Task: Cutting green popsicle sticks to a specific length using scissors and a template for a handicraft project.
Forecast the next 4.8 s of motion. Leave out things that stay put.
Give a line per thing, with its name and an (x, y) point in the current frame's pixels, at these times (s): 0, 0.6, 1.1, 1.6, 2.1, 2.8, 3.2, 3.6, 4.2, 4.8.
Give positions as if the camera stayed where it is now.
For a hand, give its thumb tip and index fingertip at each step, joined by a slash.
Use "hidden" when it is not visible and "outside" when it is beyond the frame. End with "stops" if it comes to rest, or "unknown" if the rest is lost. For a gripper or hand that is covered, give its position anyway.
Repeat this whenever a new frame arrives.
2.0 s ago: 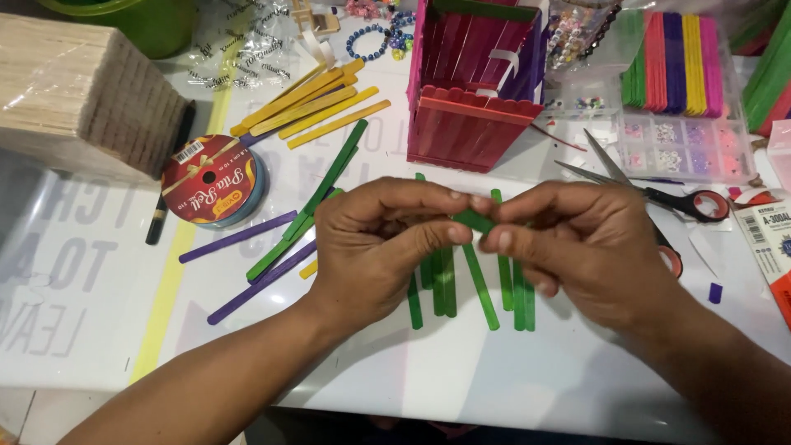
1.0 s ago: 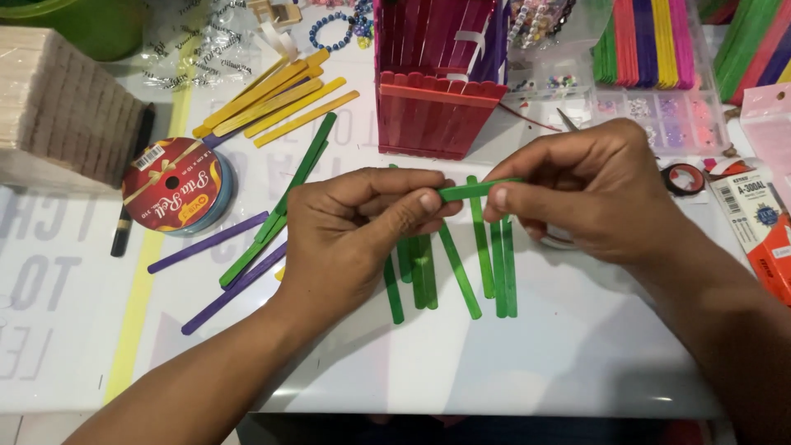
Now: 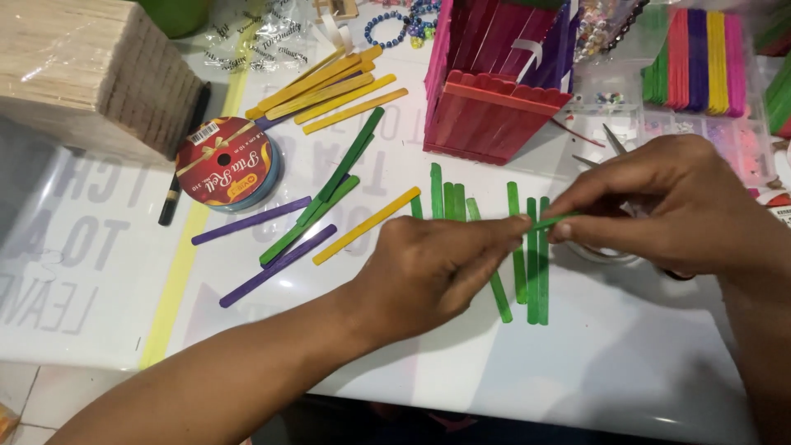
green popsicle stick: (544, 224) (502, 222) (515, 224) (510, 225) (515, 224) (516, 236) stops
left hand: (507, 249)/(521, 222) (507, 238)/(503, 211) (502, 241)/(494, 214) (502, 245)/(497, 214) (500, 242)/(494, 213) (505, 253)/(499, 224) (502, 254)/(497, 223) (505, 253)/(499, 224) stops
right hand: (559, 230)/(547, 216) (531, 228)/(525, 226) (548, 256)/(529, 216) (549, 231)/(528, 208) (557, 228)/(530, 205) (556, 252)/(530, 222) stops

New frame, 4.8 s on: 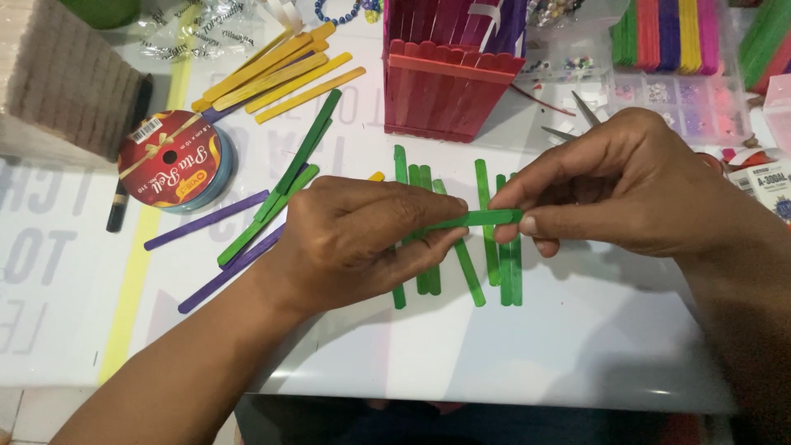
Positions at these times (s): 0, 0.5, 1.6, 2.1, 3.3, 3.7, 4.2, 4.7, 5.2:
green popsicle stick: (477, 219) (477, 218) (477, 217) (477, 217) (474, 212) (472, 207) (469, 206) (423, 158) (409, 164)
left hand: (466, 240)/(460, 210) (466, 239)/(459, 209) (464, 238)/(458, 211) (463, 238)/(458, 211) (461, 230)/(457, 204) (459, 225)/(458, 201) (457, 225)/(455, 200) (421, 171)/(413, 155) (407, 173)/(401, 162)
right hand: (523, 231)/(494, 204) (521, 232)/(494, 204) (522, 230)/(495, 201) (522, 231)/(495, 203) (511, 222)/(491, 200) (510, 219)/(487, 195) (505, 215)/(485, 194) (467, 272)/(451, 179) (470, 295)/(444, 172)

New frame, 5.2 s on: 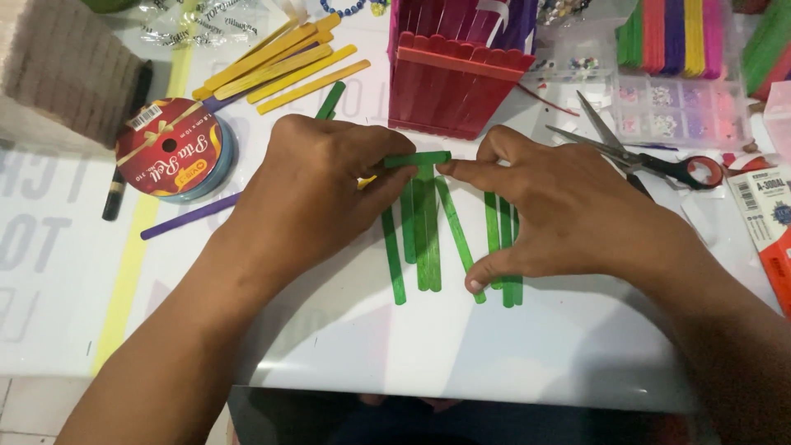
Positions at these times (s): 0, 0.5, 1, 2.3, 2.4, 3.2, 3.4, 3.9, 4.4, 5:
green popsicle stick: (415, 159) (413, 164) (402, 186) (421, 191) (441, 187) (496, 178) (498, 179) (473, 177) (479, 180) (471, 173)
light green popsicle stick: (460, 239) (465, 232) (520, 228) (528, 155) (537, 136) (543, 149) (552, 152) (550, 161) (522, 187) (534, 176)
left hand: (412, 168)/(407, 157) (408, 174)/(408, 162) (393, 198)/(390, 187) (399, 201)/(401, 198) (427, 201)/(416, 201) (470, 207)/(463, 194) (478, 213)/(469, 192) (469, 200)/(478, 164) (477, 216)/(483, 211) (473, 204)/(474, 212)
right hand: (471, 292)/(447, 169) (464, 282)/(461, 165) (519, 173)/(523, 162) (582, 85)/(592, 81) (606, 68)/(612, 69) (519, 165)/(528, 136) (516, 174)/(528, 142) (534, 148)/(548, 135) (530, 144)/(539, 135) (531, 148)/(542, 133)

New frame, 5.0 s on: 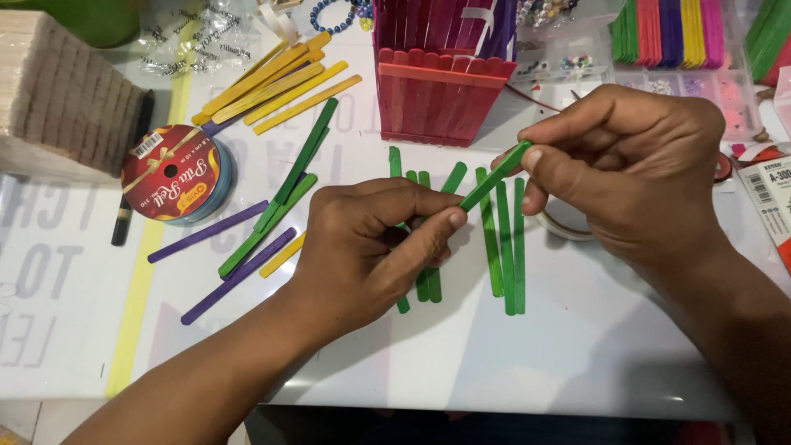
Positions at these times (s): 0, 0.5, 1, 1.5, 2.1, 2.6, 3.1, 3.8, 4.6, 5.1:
green popsicle stick: (450, 183) (445, 184) (453, 186) (424, 183) (457, 222) (332, 177) (354, 173) stops
light green popsicle stick: (478, 193) (475, 195) (485, 183) (463, 188) (474, 223) (490, 204) (469, 245) (466, 250) (460, 262) (435, 207)
left hand: (456, 213)/(459, 221) (454, 214)/(456, 210) (446, 216)/(459, 207) (439, 209)/(441, 206) (455, 226)/(468, 233) (343, 170)/(352, 166) (462, 244)/(485, 233) (464, 255)/(481, 244) (463, 255)/(484, 244) (435, 212)/(452, 196)
right hand: (516, 152)/(526, 137) (516, 158)/(522, 143) (523, 133)/(530, 133) (524, 141)/(534, 145) (516, 155)/(524, 146) (535, 129)/(546, 126) (508, 179)/(514, 167) (500, 210)/(505, 170) (483, 214)/(491, 181) (477, 222)/(466, 185)

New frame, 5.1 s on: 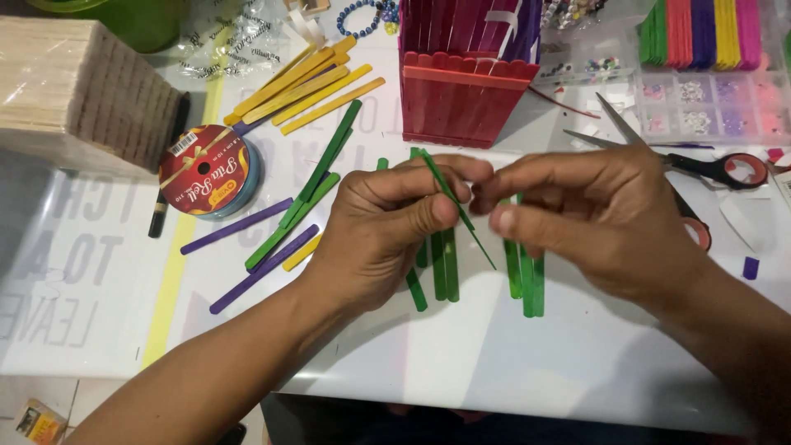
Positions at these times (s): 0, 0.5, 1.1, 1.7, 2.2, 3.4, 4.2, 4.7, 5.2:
light green popsicle stick: (457, 208) (481, 224) (487, 229) (512, 272) (541, 207) (538, 213) (521, 220) (513, 190) (472, 162)
left hand: (458, 213)/(474, 198) (475, 230)/(491, 211) (459, 218)/(468, 180) (502, 269)/(509, 266) (484, 227)/(492, 225) (477, 230)/(493, 221) (485, 241)/(489, 239) (466, 211)/(470, 211) (435, 184)/(449, 185)
right hand: (498, 224)/(488, 188) (494, 245)/(487, 206) (497, 243)/(496, 227) (524, 276)/(521, 287) (531, 233)/(515, 199) (508, 225)/(516, 213) (499, 230)/(506, 219) (614, 104)/(580, 113) (725, 215)/(759, 141)

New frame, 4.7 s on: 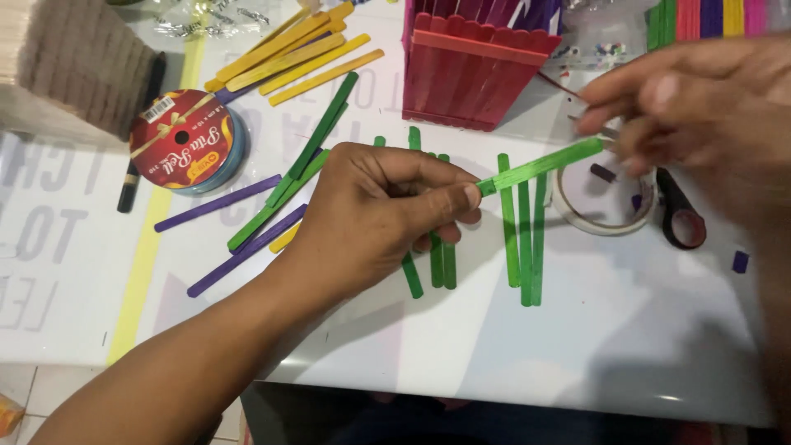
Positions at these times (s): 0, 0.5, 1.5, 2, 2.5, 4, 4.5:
light green popsicle stick: (525, 172) (485, 140) (495, 150) (499, 135) (501, 125) (491, 111) (456, 62)
black and red scissors: (667, 192) (667, 192) (662, 170) (698, 182) outside hidden (450, 216)
left hand: (475, 192)/(478, 193) (444, 162)/(457, 165) (459, 171)/(469, 164) (453, 156)/(467, 159) (451, 149)/(464, 148) (439, 134)/(456, 146) (402, 96)/(429, 115)
right hand: (630, 86)/(592, 95) (711, 209)/(748, 138) (730, 206)/(734, 158) unknown

